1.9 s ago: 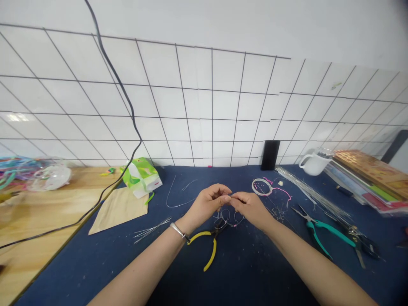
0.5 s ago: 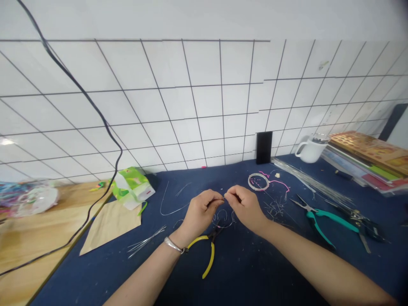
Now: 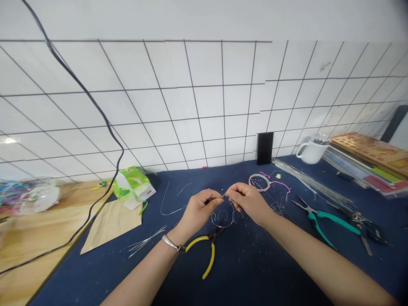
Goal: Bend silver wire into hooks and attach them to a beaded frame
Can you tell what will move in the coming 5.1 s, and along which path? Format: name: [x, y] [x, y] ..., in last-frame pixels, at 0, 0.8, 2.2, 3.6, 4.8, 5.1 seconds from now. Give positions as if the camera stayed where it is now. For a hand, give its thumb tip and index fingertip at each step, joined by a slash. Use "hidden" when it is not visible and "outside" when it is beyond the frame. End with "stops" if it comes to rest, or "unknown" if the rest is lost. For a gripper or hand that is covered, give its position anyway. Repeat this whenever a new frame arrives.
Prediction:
beaded silver wire ring frame: [222, 213] [226, 208] [227, 212] [221, 212] [224, 205] [222, 210]
left hand: [220, 198]/[223, 202] [214, 190]/[218, 198] [213, 190]/[219, 198] [219, 196]/[217, 198] [214, 193]/[216, 192] [220, 200]/[220, 204]
right hand: [230, 192]/[229, 197] [235, 185]/[234, 191] [231, 192]/[231, 197] [229, 197]/[230, 203] [234, 187]/[232, 193] [228, 193]/[227, 197]

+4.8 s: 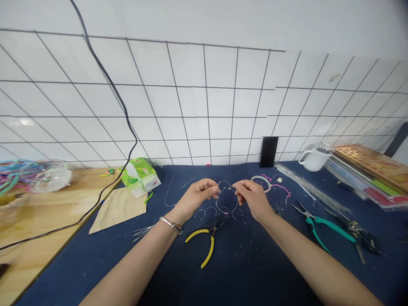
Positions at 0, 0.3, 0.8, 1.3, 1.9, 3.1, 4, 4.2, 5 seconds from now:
beaded silver wire ring frame: [227, 201] [225, 205] [226, 207] [226, 208] [225, 209] [223, 207] [219, 208] [220, 211] [224, 209]
left hand: [219, 188]/[220, 188] [224, 196]/[223, 199] [224, 198]/[223, 201] [223, 199]/[222, 202] [226, 197]/[225, 201] [224, 197]/[226, 199] [220, 197]/[223, 199] [220, 199]/[224, 201] [219, 190]/[220, 197]
right hand: [238, 185]/[235, 190] [232, 190]/[230, 194] [230, 194]/[232, 199] [235, 189]/[231, 193] [232, 191]/[229, 196] [230, 195]/[229, 197] [232, 192]/[230, 197] [232, 193]/[229, 198] [235, 191]/[233, 196]

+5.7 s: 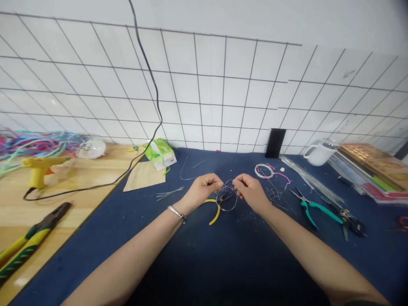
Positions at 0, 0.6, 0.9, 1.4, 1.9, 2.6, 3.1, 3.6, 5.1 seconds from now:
beaded silver wire ring frame: [226, 198] [221, 209] [223, 206] [221, 202] [216, 202] [220, 204] [218, 206] [217, 203] [225, 198]
left hand: [223, 185]/[222, 188] [221, 196]/[222, 199] [221, 196]/[221, 199] [218, 189]/[219, 193] [216, 190]/[217, 194] [218, 192]/[219, 196] [219, 194]/[219, 199] [216, 191]/[216, 196] [216, 190]/[219, 194]
right hand: [236, 182]/[235, 186] [228, 202]/[228, 201] [229, 200]/[229, 201] [226, 195]/[227, 195] [223, 189]/[222, 191] [225, 187]/[227, 193] [225, 189]/[226, 194] [223, 193]/[224, 195] [227, 188]/[229, 193]

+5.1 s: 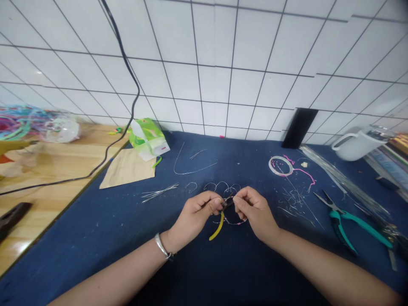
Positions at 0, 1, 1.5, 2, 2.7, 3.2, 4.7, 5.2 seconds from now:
beaded silver wire ring frame: [233, 212] [229, 215] [228, 231] [229, 227] [226, 223] [232, 215] [225, 203] [225, 212]
left hand: [220, 200]/[224, 204] [223, 203]/[226, 203] [226, 210]/[226, 217] [228, 209]/[227, 215] [225, 208]/[227, 210] [218, 198]/[221, 206] [216, 194]/[212, 200] [218, 197]/[215, 204]
right hand: [237, 198]/[239, 204] [238, 196]/[232, 200] [231, 205]/[229, 211] [233, 202]/[229, 205] [235, 199]/[234, 207] [243, 189]/[240, 197] [244, 190]/[240, 198] [240, 193]/[236, 202]

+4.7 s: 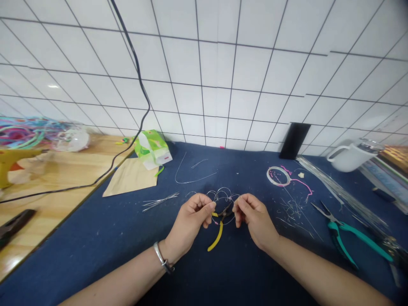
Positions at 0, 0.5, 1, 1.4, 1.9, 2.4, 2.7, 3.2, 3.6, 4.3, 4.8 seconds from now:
beaded silver wire ring frame: [224, 212] [223, 221] [218, 221] [224, 227] [204, 205] [204, 193] [207, 195] [210, 199] [217, 202] [229, 203] [234, 207]
yellow-handled pliers: [219, 223] [219, 223] [219, 223] [219, 223] [212, 227] [222, 231] stops
left hand: [215, 203]/[211, 208] [216, 206]/[214, 212] [213, 204]/[214, 209] [216, 217]/[220, 205] [199, 194]/[198, 196] [195, 188]/[193, 188] [198, 189]/[196, 189] [202, 193]/[201, 191] [207, 195]/[207, 197] [223, 193]/[221, 194] [226, 198]/[224, 198]
right hand: [242, 198]/[238, 207] [238, 202]/[234, 211] [236, 208]/[236, 216] [235, 208]/[234, 211] [231, 221]/[224, 218] [215, 263]/[227, 256] [226, 229]/[233, 234] [237, 202]/[236, 196] [244, 196]/[240, 200] [245, 197]/[243, 200] [245, 197]/[245, 199]

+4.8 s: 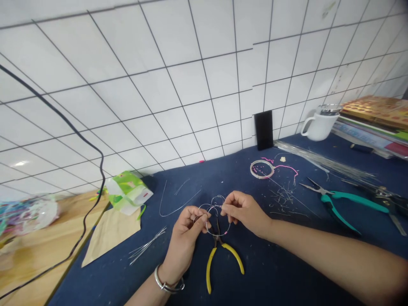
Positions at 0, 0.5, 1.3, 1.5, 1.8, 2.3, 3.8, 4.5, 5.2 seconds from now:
beaded silver wire ring frame: [217, 221] [219, 227] [215, 241] [212, 244] [217, 247] [213, 247] [212, 237] [213, 241] [213, 238]
small curved silver wire hook: [219, 204] [217, 211] [217, 217] [216, 218] [218, 218] [218, 221] stops
left hand: [206, 215]/[205, 216] [212, 219]/[210, 218] [213, 219]/[213, 226] [211, 218]/[212, 226] [214, 222]/[214, 229] [215, 223]/[215, 227] [209, 218]/[210, 222] [212, 223]/[211, 225] [210, 222]/[208, 226]
right hand: [225, 207]/[226, 208] [223, 213]/[226, 214] [223, 213]/[223, 217] [222, 214]/[220, 218] [223, 210]/[221, 213] [222, 212]/[218, 213] [221, 211]/[222, 215] [220, 213]/[221, 218] [220, 210]/[221, 213]

